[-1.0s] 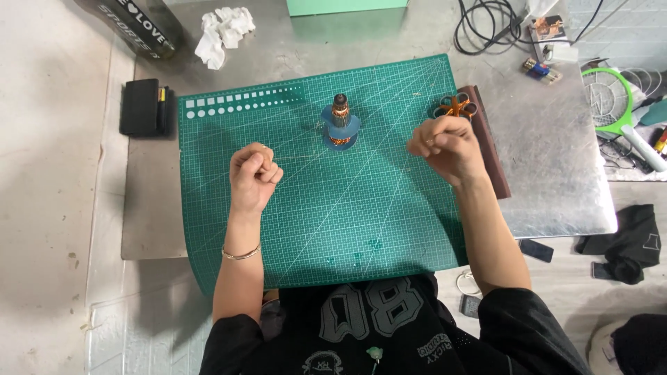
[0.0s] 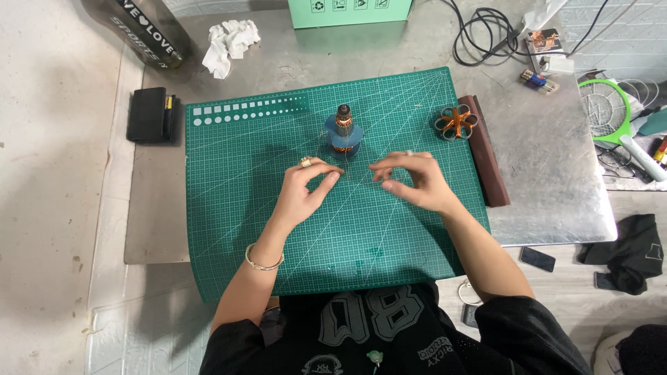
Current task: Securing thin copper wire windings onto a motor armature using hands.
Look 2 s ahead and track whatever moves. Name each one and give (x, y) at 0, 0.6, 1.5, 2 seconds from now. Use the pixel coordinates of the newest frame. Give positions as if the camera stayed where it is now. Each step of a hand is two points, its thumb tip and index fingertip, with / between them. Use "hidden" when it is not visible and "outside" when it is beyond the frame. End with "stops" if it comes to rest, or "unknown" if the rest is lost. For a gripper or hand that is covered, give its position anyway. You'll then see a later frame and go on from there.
thin copper wire: (345, 167) (346, 175) (353, 178) (353, 179)
left hand: (338, 172)/(343, 172) (338, 184)/(347, 184) (348, 195)/(354, 193) (355, 197)/(359, 194)
right hand: (380, 184)/(371, 171) (399, 173)/(383, 154) (358, 184)/(355, 182) (350, 193)/(351, 196)

